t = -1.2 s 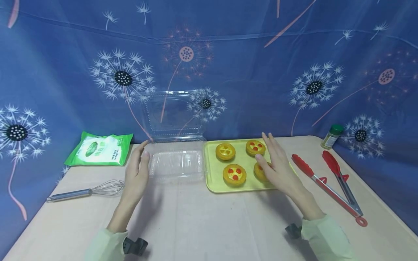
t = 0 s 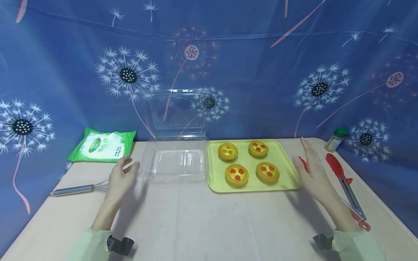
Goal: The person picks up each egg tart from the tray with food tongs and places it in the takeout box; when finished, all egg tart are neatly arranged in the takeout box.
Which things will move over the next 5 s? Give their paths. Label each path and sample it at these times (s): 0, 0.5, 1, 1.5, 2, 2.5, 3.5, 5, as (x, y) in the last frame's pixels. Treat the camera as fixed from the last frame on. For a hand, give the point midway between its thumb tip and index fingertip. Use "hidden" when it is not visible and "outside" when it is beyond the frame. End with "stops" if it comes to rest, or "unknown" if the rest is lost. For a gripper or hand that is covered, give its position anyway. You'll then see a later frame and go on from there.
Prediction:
red-tipped metal food tongs: (344, 185) (344, 185) (344, 185) (344, 185) (340, 185) (336, 185) (307, 161) (289, 159)
left hand: (134, 159) (140, 166) (142, 169) stops
right hand: (305, 148) (316, 150) (331, 155) (349, 178) unknown

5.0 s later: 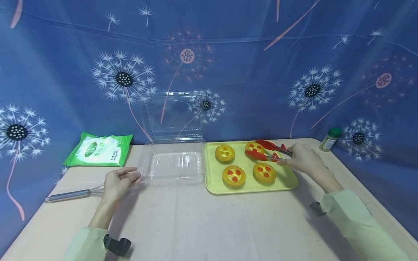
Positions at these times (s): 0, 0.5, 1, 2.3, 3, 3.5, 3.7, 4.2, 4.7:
red-tipped metal food tongs: (281, 156) (279, 155) (274, 149) (228, 157) (203, 163) (195, 166) (189, 167) (185, 166) (190, 164)
egg tart with red topping: (255, 150) (251, 148) (244, 138) (196, 149) (176, 160) (167, 165) (163, 167) (158, 167) (158, 168)
right hand: (289, 165) (286, 164) (278, 150) (231, 159) (212, 172) (202, 174) (196, 174) (193, 174) (196, 172)

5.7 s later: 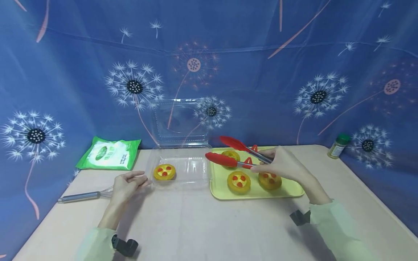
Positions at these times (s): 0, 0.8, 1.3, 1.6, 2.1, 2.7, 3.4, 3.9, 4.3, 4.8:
red-tipped metal food tongs: (255, 160) (300, 178) (307, 184) (307, 185) (308, 184) (295, 172) (258, 166) (230, 165) (219, 166) (210, 166)
egg tart with red topping: (270, 180) (270, 180) (270, 180) (269, 177) (267, 176) (253, 159) (221, 155) (198, 157) (190, 161) (185, 166)
right hand: (258, 163) (308, 180) (316, 186) (315, 188) (315, 186) (301, 173) (262, 169) (234, 172) (225, 175) (217, 175)

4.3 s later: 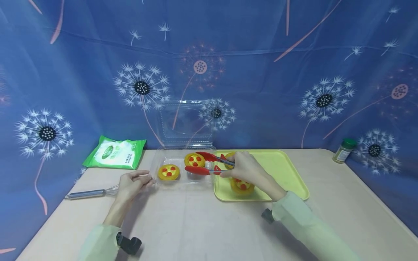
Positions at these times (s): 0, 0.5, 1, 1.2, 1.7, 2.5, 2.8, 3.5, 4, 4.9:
red-tipped metal food tongs: (223, 167) (214, 167) (212, 166) (212, 166) (216, 164) (213, 164) (219, 161) (260, 159) (266, 168) (263, 168)
egg tart with red topping: (195, 162) (189, 166) (187, 164) (188, 163) (187, 163) (184, 161) stops
right hand: (229, 176) (221, 176) (219, 173) (220, 173) (225, 172) (220, 172) (224, 165) (263, 161) (269, 174) (266, 172)

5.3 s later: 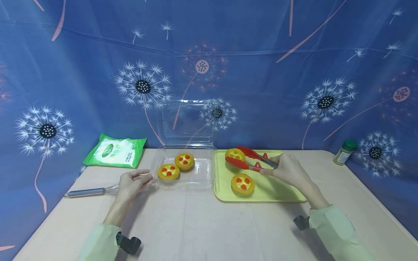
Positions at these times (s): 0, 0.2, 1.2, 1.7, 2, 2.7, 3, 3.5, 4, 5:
red-tipped metal food tongs: (265, 165) (265, 163) (235, 165) (228, 167) (224, 166) (221, 165) (221, 163) (221, 161) (220, 161) (270, 166)
egg tart with yellow topping: (235, 157) (234, 152) (205, 159) (202, 166) (202, 166) (200, 166) (201, 164) (203, 162) stops
right hand: (268, 172) (267, 169) (238, 169) (234, 176) (232, 174) (230, 173) (229, 172) (229, 170) (229, 170) (274, 170)

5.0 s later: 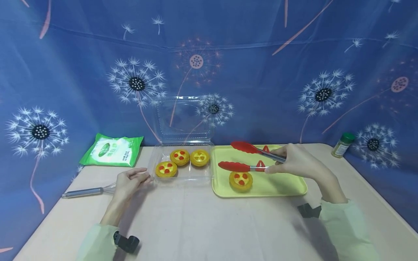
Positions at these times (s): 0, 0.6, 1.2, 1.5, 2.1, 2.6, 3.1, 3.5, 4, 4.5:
red-tipped metal food tongs: (267, 162) (272, 180) (274, 181) (275, 177) (261, 165) (235, 160) (220, 161) stops
egg tart with red topping: (240, 181) (240, 181) (240, 179) (240, 172) (224, 161) (202, 161) (191, 165) stops
right hand: (271, 166) (278, 184) (281, 184) (282, 179) (267, 168) (242, 161) (227, 163) (224, 165) stops

